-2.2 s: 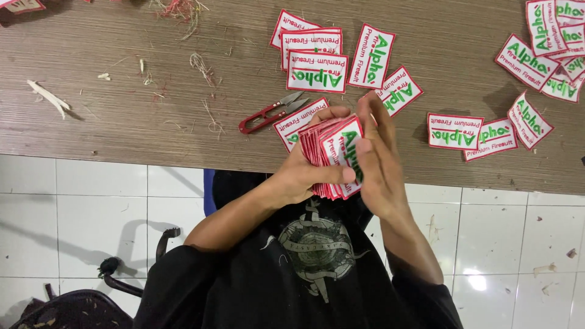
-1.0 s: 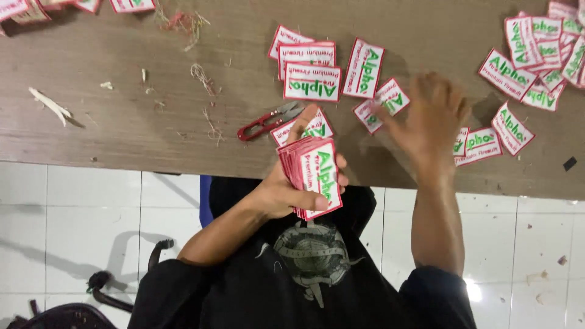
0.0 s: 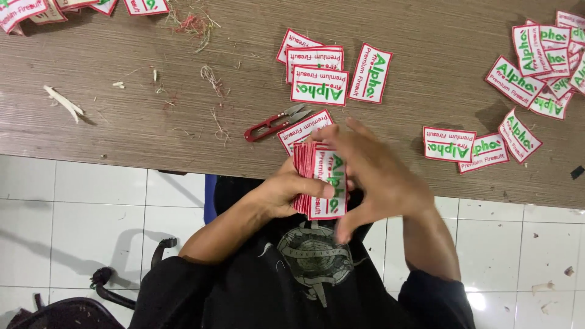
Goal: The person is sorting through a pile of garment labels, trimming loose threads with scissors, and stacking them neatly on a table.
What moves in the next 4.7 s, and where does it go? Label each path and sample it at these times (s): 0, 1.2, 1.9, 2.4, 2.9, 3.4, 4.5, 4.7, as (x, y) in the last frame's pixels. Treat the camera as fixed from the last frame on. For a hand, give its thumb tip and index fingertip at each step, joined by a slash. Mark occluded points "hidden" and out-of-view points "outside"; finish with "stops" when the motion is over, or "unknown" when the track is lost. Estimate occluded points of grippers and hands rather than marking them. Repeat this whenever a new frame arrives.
thick stack of Alpha labels: (319, 180) (305, 170) (313, 172) (416, 54) (419, 60) (424, 62) (419, 60) (416, 53)
red-edged Alpha label: (371, 74) (312, 176) hidden hidden hidden hidden hidden hidden
left hand: (333, 195)/(343, 146) (291, 187)/(317, 107) (336, 206)/(310, 122) (318, 191)/(264, 103) (333, 186)/(305, 109) (345, 194)/(315, 112) (335, 185)/(297, 105) (319, 165)/(275, 96)
right hand: (335, 225)/(319, 130) (328, 214)/(321, 203) (336, 199)/(341, 125) (424, 88)/(455, 30) (419, 77)/(439, 48) (432, 83)/(447, 40) (432, 79)/(444, 40) (431, 81)/(441, 33)

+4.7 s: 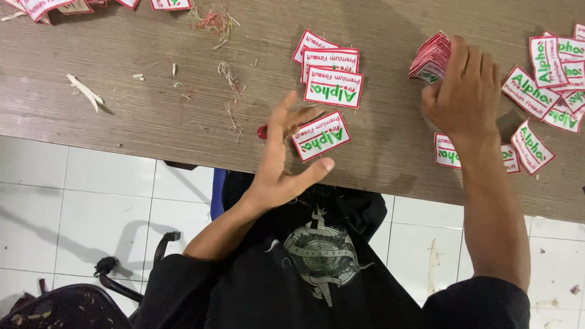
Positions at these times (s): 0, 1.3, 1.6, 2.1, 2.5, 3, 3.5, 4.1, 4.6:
thick stack of Alpha labels: (431, 59) (463, 49) (463, 49) (475, 59) (435, 26) outside stops
loose pile of Alpha labels: (554, 82) (554, 82) (554, 82) (544, 66) (499, 51) (481, 59) (435, 119) (448, 121) (448, 109)
curled red-edged Alpha label: (532, 147) (532, 147) (532, 147) (532, 147) (532, 147) (532, 147) (532, 147) (554, 151) outside
red-edged Alpha label: (448, 152) (448, 152) (448, 152) (448, 152) (448, 152) (448, 152) (448, 152) (476, 180) (537, 147)
red-edged Alpha label: (508, 159) (508, 159) (508, 159) (508, 159) (508, 159) (508, 159) (508, 159) (514, 173) (574, 152)
red-edged Alpha label: (546, 61) (546, 61) (546, 61) (516, 41) (476, 36) (472, 41) (421, 110) (424, 104) (427, 97)
red-edged Alpha label: hidden hidden outside outside outside outside (480, 38) (457, 43) (457, 43)
red-edged Alpha label: hidden hidden outside outside outside outside (491, 53) stops
left hand: (331, 164)/(291, 94) (304, 154)/(287, 101) (307, 134)/(298, 99) (437, 82)/(538, 5) (406, 60)/outside (461, 59)/outside (420, 105)/(438, 75) (421, 147)/(464, 109) (388, 147)/(394, 125)
right hand: (445, 88)/(457, 40) (508, 5)/outside outside (537, 40)/outside (532, 15)/(548, 4) outside (498, 57)/(499, 36) (490, 175)/(533, 146) (430, 127)/(465, 77)

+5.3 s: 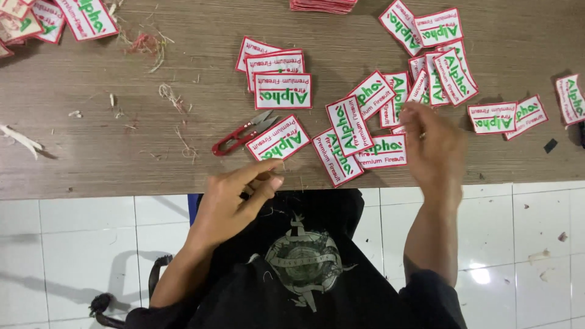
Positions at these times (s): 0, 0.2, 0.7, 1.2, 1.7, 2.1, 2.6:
red-edged Alpha label: (348, 125) (346, 127) (360, 115) (376, 122) (506, 118) (491, 116) (435, 125)
red-edged Alpha label: (371, 94) (371, 94) (371, 94) (371, 94) (371, 94) (372, 96) (392, 98)
left hand: (279, 187)/(284, 163) (292, 194)/(298, 172) (324, 175)/(331, 159) (346, 183)/(340, 172) (348, 163)/(338, 128) (344, 110)/(347, 95) (363, 97)/(372, 87)
right hand: (398, 116)/(398, 107) (348, 142)/(375, 123) (354, 137)/(372, 116) (371, 128)/(385, 120) (511, 134)/(509, 133) (496, 142)/(489, 133) (446, 139)/(447, 133)

